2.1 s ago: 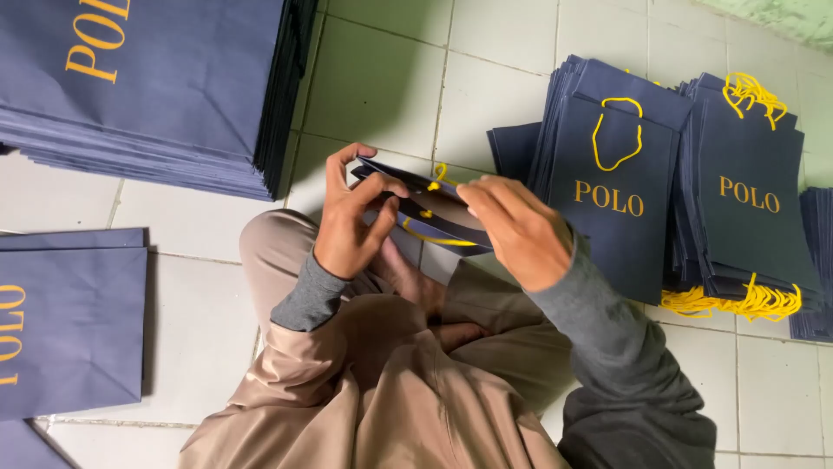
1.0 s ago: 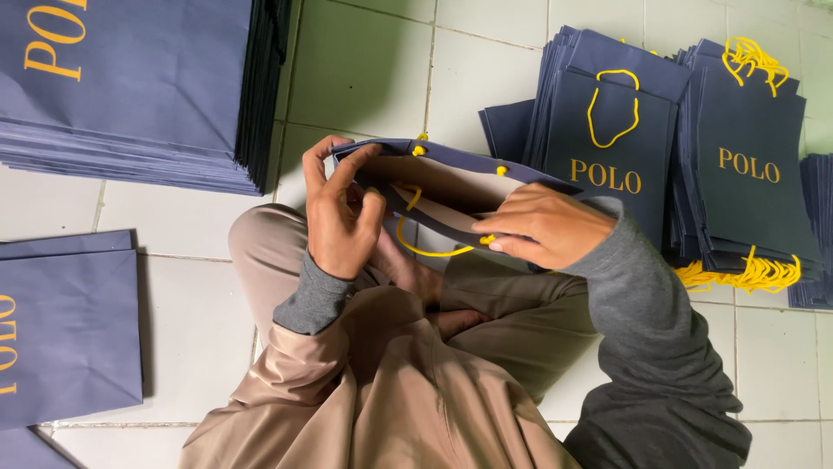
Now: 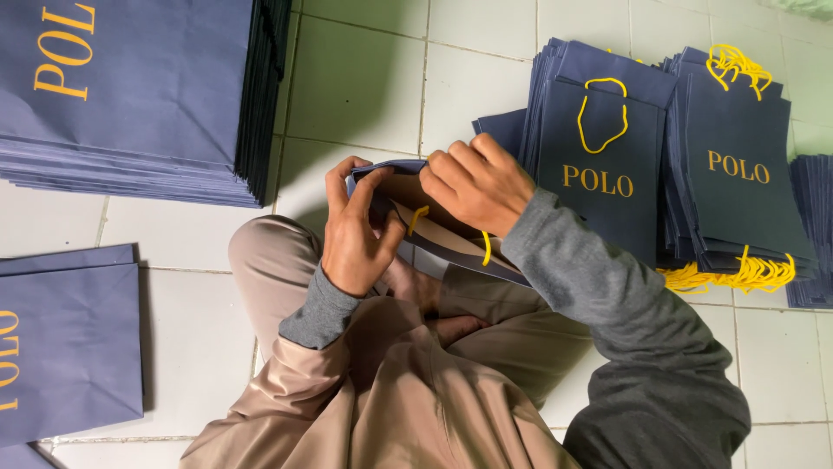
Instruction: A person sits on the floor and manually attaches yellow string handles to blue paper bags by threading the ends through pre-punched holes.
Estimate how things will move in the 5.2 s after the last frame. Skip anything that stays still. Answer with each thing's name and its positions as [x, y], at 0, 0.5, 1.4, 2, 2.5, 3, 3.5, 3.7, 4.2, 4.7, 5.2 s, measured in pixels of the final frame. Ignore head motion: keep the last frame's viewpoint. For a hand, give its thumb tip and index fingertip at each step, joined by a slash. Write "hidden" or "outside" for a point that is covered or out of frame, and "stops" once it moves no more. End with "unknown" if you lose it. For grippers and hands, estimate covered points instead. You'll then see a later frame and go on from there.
navy POLO paper bag with yellow handles: [449, 224] [450, 225] [455, 224] [422, 139] [375, 107] [386, 162] [373, 155] [371, 155] [377, 146] stops
navy POLO paper bag with yellow handles: [600, 179] [600, 179] [600, 179] [600, 179] [600, 179] [600, 179] [600, 179] [600, 179] [600, 179] [602, 199] [631, 194]
left hand: [391, 217]/[388, 170] [385, 211]/[380, 162] [378, 197]/[375, 154] [327, 89]/[317, 58] [263, 122]/[255, 111] [308, 196]/[278, 193] [306, 196]/[273, 190] [304, 197]/[268, 191] [505, 222]/[501, 204] [517, 231]/[513, 206] [531, 213]/[532, 182]
right hand: [429, 166]/[429, 168] [498, 203]/[493, 194] [550, 230]/[536, 202] [486, 203]/[487, 199] [455, 61]/[450, 26] [427, 234]/[450, 209] [420, 221]/[438, 195] [421, 218]/[442, 191] [622, 262]/[650, 256] [613, 278]/[643, 276] [654, 268]/[689, 267]

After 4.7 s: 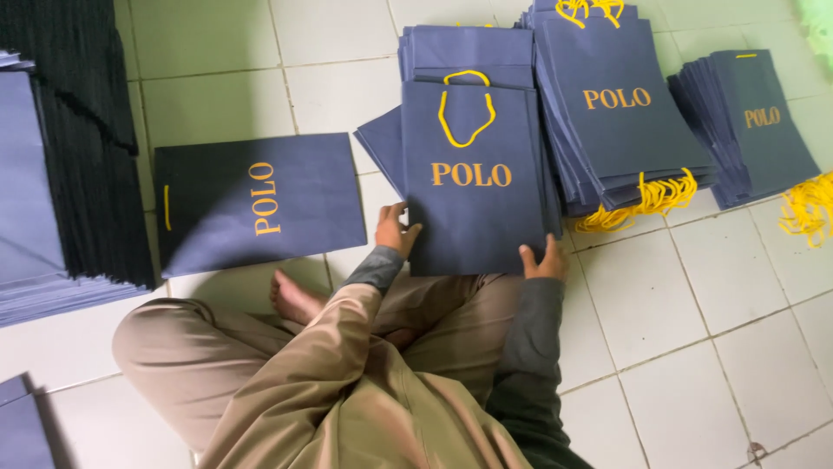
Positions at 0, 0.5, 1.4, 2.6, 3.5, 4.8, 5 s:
navy POLO paper bag with yellow handles: [474, 177] [480, 172] [251, 254] [209, 278] [202, 277] [219, 273] [228, 270]
left hand: [418, 228]/[406, 204] [407, 215]/[395, 184] [143, 266]/[89, 245] [172, 295]/[151, 251] [163, 294]/[141, 249] [160, 302]/[141, 246] [161, 302]/[147, 248]
right hand: [523, 243]/[551, 231] [545, 228]/[576, 216] [356, 244]/[372, 209] [214, 272]/[212, 266] [243, 200]/[242, 194] [286, 242]/[263, 235] [299, 203]/[295, 213]

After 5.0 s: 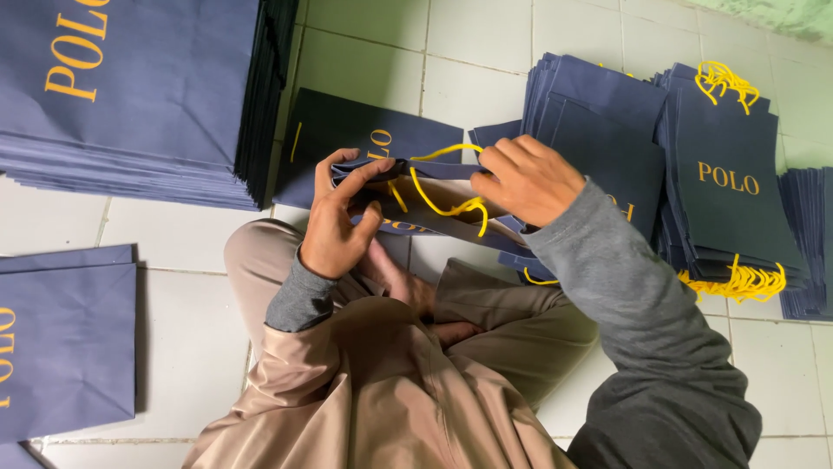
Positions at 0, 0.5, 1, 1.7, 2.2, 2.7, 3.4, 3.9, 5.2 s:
navy POLO paper bag with yellow handles: [436, 199] [444, 209] [439, 213] [413, 82] [385, 144] [366, 167] [369, 153] stops
navy POLO paper bag with yellow handles: [609, 182] [609, 182] [609, 182] [609, 182] [609, 182] [609, 182] [609, 182] [596, 198] [471, 202]
left hand: [374, 208]/[389, 161] [375, 209]/[386, 158] [387, 207]/[402, 165] [225, 48]/[218, 40] [277, 173]/[266, 166] [293, 206]/[269, 203] [349, 203]/[333, 167] [506, 270]/[522, 257] [413, 220]/[430, 221]
right hand: [492, 167]/[486, 174] [534, 150]/[538, 160] [443, 214]/[431, 204] [560, 166]/[599, 144] [455, 201]/[475, 188] [432, 210]/[451, 198] [516, 238]/[529, 219] [581, 299]/[591, 273] [536, 190]/[532, 187]

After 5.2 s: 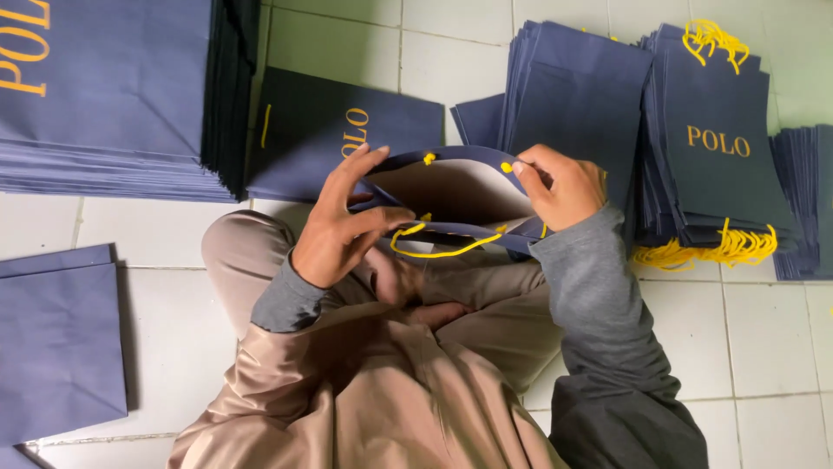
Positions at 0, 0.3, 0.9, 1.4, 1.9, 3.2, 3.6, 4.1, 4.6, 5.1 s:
navy POLO paper bag with yellow handles: [449, 198] [439, 198] [447, 192] [448, 194] [452, 192] [451, 193] [462, 196] [460, 203] [428, 202] [360, 146]
left hand: [393, 215]/[410, 215] [389, 209]/[411, 215] [385, 203]/[414, 208] [385, 200]/[416, 204] [379, 193]/[410, 204] [384, 185]/[417, 188] [387, 183]/[420, 185] [384, 176]/[416, 185] [272, 63]/[278, 70] [274, 171]/[259, 163]
right hand: [523, 172]/[519, 169] [482, 188]/[461, 181] [498, 129]/[487, 129] [473, 179]/[460, 165] [498, 230]/[488, 231] [480, 185]/[466, 169] [514, 162]/[516, 155] [483, 201]/[478, 190] [462, 181]/[439, 171] [443, 169]/[466, 153]

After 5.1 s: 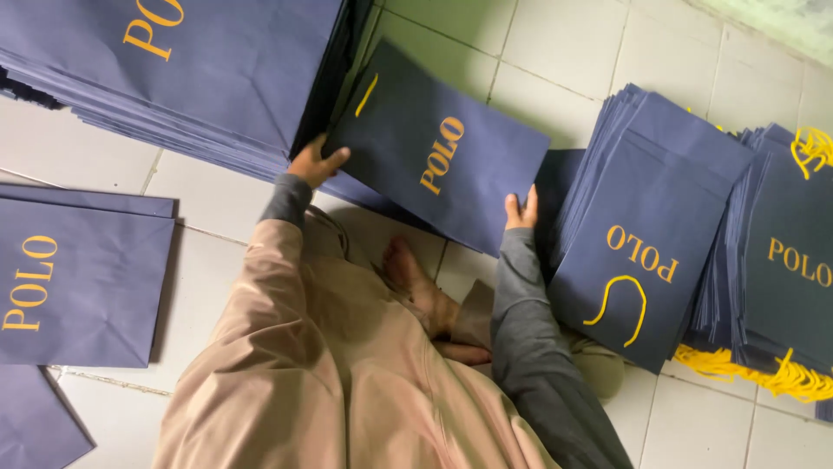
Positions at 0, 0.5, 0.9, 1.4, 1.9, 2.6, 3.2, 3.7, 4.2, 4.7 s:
navy POLO paper bag with yellow handles: [439, 150] [420, 157] [417, 155] [429, 154] stops
navy POLO paper bag with yellow handles: [640, 251] [640, 251] [640, 251] [669, 240] outside [758, 417] outside [745, 343] [747, 353] outside
left hand: [348, 152]/[333, 138] [332, 184]/[316, 170] [329, 181]/[306, 173] [511, 272]/[554, 270] [627, 241]/[643, 230] [471, 253]/[475, 224] [467, 259]/[510, 243] [466, 257]/[502, 231] [476, 257]/[494, 224] [479, 261]/[501, 227]
right hand: [507, 191]/[534, 180] [477, 197]/[503, 180] [463, 205]/[491, 182] [613, 356]/[638, 314] [754, 328]/[755, 319] [616, 325]/[647, 295] [517, 268]/[513, 266] [586, 318]/[571, 306] [641, 273]/[634, 273] [550, 245]/[534, 235]

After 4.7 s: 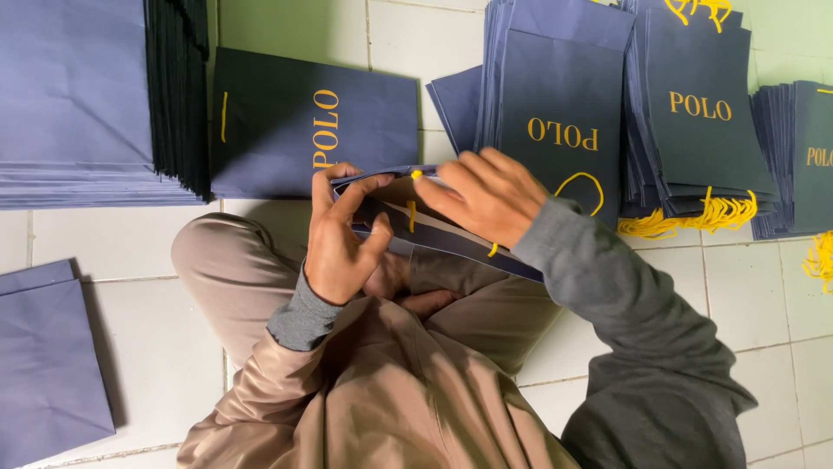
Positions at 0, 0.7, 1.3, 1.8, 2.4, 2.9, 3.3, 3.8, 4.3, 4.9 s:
navy POLO paper bag with yellow handles: [442, 221] [448, 220] [449, 220] [458, 234] [446, 242] [325, 109] [314, 119] [314, 137] [315, 121] [315, 121]
navy POLO paper bag with yellow handles: [562, 133] [562, 133] [562, 133] [562, 133] [562, 133] [562, 133] [562, 133] [562, 133] [562, 133] [579, 128]
left hand: [381, 220]/[388, 179] [386, 213]/[393, 175] [370, 210]/[380, 170] [391, 214]/[404, 173] [355, 178]/[369, 172] [167, 0]/outside [214, 72]/[206, 78] [242, 143]/[202, 124] [377, 156]/[369, 120] [499, 180]/[511, 171]
right hand: [438, 181]/[421, 176] [462, 206]/[463, 206] [562, 161]/[569, 168] [431, 176]/[422, 176] [552, 126]/[532, 97] [427, 180]/[412, 160] [413, 166]/[428, 149] [394, 171]/[416, 151] [506, 186]/[514, 170] [611, 215]/[621, 206]

